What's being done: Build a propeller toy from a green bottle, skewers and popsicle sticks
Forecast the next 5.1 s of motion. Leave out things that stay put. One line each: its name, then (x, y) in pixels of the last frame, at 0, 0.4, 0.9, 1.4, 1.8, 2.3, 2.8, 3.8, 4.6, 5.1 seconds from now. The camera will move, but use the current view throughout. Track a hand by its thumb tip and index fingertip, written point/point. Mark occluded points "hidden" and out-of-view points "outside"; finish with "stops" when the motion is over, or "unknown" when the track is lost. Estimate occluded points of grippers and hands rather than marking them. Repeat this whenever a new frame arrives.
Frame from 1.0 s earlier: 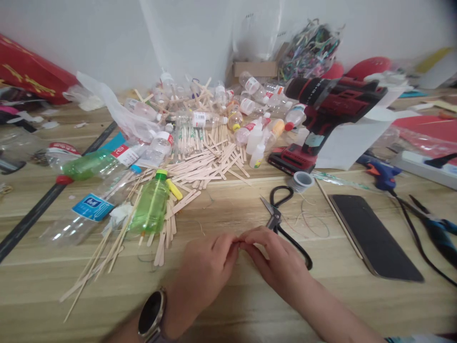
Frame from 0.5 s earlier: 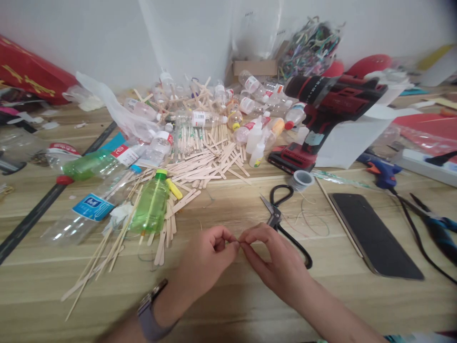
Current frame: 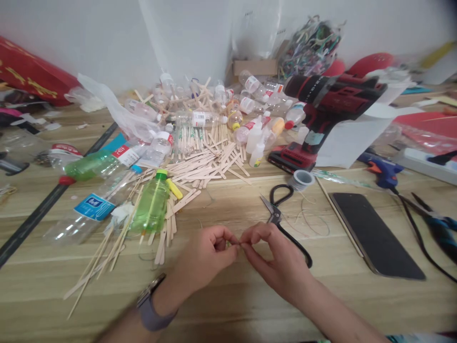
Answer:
thin yellowish rubber band: (239, 244) (240, 245) (239, 246) (238, 248) (236, 250) (237, 249) (238, 247) (237, 244) (243, 235) (240, 237)
left hand: (238, 248)/(236, 249) (239, 246)/(237, 251) (237, 250)/(237, 255) (233, 255)/(235, 257) (233, 256)/(232, 259) (233, 253)/(232, 257) (235, 248)/(233, 251) (236, 236)/(233, 246) (241, 239)/(235, 243) (235, 245)/(242, 239)
right hand: (250, 240)/(254, 247) (250, 243)/(256, 252) (249, 241)/(257, 252) (246, 245)/(255, 254) (244, 246)/(255, 254) (242, 245)/(256, 246) (244, 246)/(252, 247) (242, 241)/(248, 238) (253, 231)/(257, 231) (246, 236)/(240, 244)

